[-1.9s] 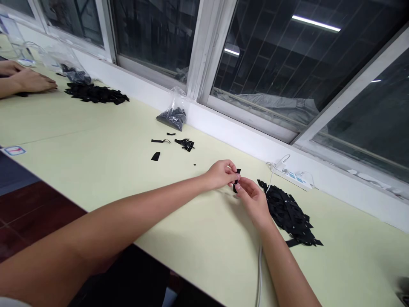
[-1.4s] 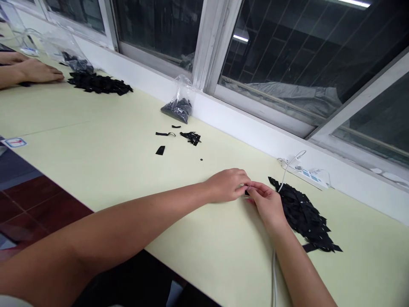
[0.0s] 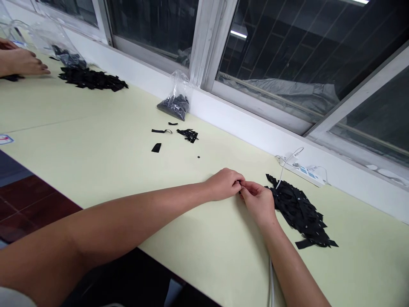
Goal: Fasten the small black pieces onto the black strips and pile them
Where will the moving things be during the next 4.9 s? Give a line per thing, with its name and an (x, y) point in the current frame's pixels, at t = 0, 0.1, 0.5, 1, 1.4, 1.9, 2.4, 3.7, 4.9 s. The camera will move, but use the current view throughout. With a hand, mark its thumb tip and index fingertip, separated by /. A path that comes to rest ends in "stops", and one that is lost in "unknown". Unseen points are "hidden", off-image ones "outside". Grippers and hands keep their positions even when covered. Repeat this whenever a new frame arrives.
left hand: (237, 184)/(244, 188) (237, 181)/(244, 184) (241, 178)/(242, 180) (242, 181)/(245, 184) (242, 181)/(246, 181) (242, 184)/(245, 186) (241, 183)/(244, 182) (242, 176)/(245, 179) (241, 177)/(244, 181)
right hand: (239, 187)/(238, 184) (241, 186)/(241, 184) (246, 184)/(245, 183) (246, 185)/(246, 181) (246, 183)/(245, 181) (245, 183)/(244, 180) (243, 184)/(244, 180) (247, 186)/(250, 180) (245, 187)/(246, 192)

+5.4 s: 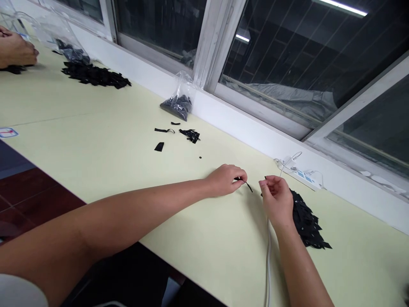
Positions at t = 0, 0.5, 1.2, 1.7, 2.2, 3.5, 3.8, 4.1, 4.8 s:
black fabric strip: (245, 182) (245, 184) (245, 183) (246, 183) (275, 187) hidden hidden hidden hidden
black fabric strip: (164, 130) (164, 130) (164, 130) (164, 130) (164, 130) hidden (176, 132) (225, 150) (242, 185)
small black ring piece: (265, 177) (248, 184) hidden hidden hidden hidden hidden hidden hidden
left hand: (243, 182)/(245, 185) (244, 185)/(245, 187) (243, 185)/(246, 185) (243, 186)/(245, 186) (251, 189)/(250, 173) (174, 137)/(172, 132) (178, 137)/(179, 134) (223, 151)/(226, 151) (245, 179)/(245, 177)
right hand: (259, 182)/(264, 179) (249, 183)/(252, 180) (247, 186)/(251, 180) (248, 186)/(252, 181) (281, 189)/(280, 188) (261, 186)/(271, 200) (259, 186)/(270, 200) (252, 183)/(257, 193) (242, 188)/(242, 189)

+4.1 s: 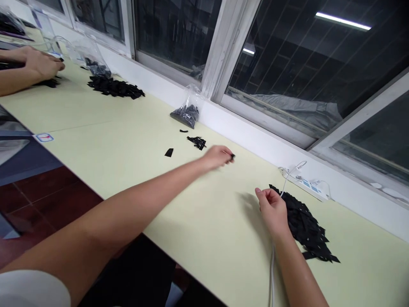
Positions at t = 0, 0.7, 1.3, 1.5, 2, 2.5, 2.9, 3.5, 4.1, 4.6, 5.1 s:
black fabric strip: (232, 157) (247, 190) (251, 188) (256, 195) (257, 192) (254, 191) (250, 196) (248, 195) (245, 194) (248, 193) (249, 194)
left hand: (230, 158)/(232, 158) (250, 185)/(251, 184) (253, 195)/(255, 187) (256, 195)/(254, 197) (255, 195)/(253, 196) (250, 195)/(249, 198) (244, 199)/(245, 204) (243, 202)/(244, 207) (246, 195)/(245, 200) (243, 191)/(243, 196) (244, 192)/(243, 197)
right hand: (257, 189)/(262, 199) (247, 194)/(247, 195) (254, 194)/(256, 197) (253, 194)/(255, 196) (255, 191)/(258, 187) (253, 196)/(248, 192) (250, 200)/(244, 198) (250, 198)/(245, 198) (249, 197)/(246, 199) (254, 196)/(252, 197) (255, 197)/(254, 200)

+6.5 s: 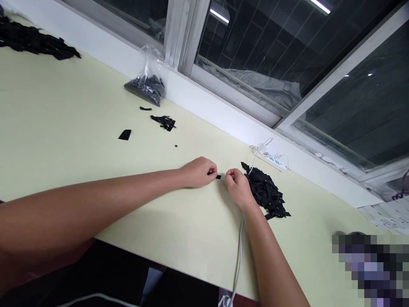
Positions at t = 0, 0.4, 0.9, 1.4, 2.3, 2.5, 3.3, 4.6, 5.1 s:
left hand: (214, 174)/(214, 179) (215, 175)/(214, 180) (214, 175)/(213, 181) (214, 175)/(212, 181) (214, 177)/(216, 180) (214, 176)/(218, 180) (223, 176)/(221, 177) (220, 177)/(218, 177) (220, 180)/(218, 180)
right hand: (227, 176)/(226, 176) (226, 176)/(227, 176) (226, 176)/(227, 176) (226, 176)/(227, 176) (222, 175)/(221, 177) (224, 174)/(219, 176) (222, 173)/(221, 179) outside (160, 292)/(159, 285)

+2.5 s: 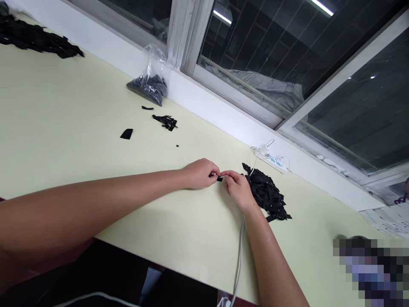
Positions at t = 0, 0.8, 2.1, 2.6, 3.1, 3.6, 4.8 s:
left hand: (215, 177)/(219, 181) (224, 177)/(222, 178) (221, 178)/(219, 178) (221, 181)/(219, 181) (221, 181)/(218, 180) (215, 178)/(218, 177) (218, 169)/(220, 171)
right hand: (225, 175)/(220, 177) (223, 174)/(222, 180) outside (159, 293)/(157, 286) (154, 290)/(151, 294) (219, 204)/(219, 206) (222, 174)/(225, 177)

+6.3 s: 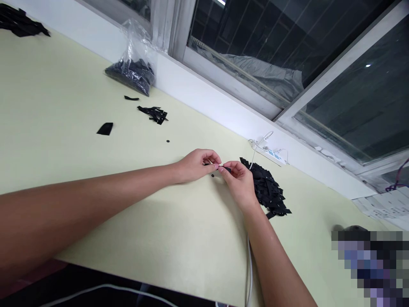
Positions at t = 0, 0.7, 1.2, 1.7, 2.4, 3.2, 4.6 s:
left hand: (220, 167)/(220, 167) (220, 167)/(220, 166) (220, 166)/(219, 164) (221, 167)/(221, 165) (221, 167)/(220, 166) (219, 167)/(216, 169) (212, 176)/(212, 180)
right hand: (219, 168)/(223, 167) (220, 168)/(220, 167) (224, 166)/(222, 166) (226, 166)/(223, 168) (221, 166)/(224, 167) (218, 167)/(218, 166) (227, 165)/(226, 165)

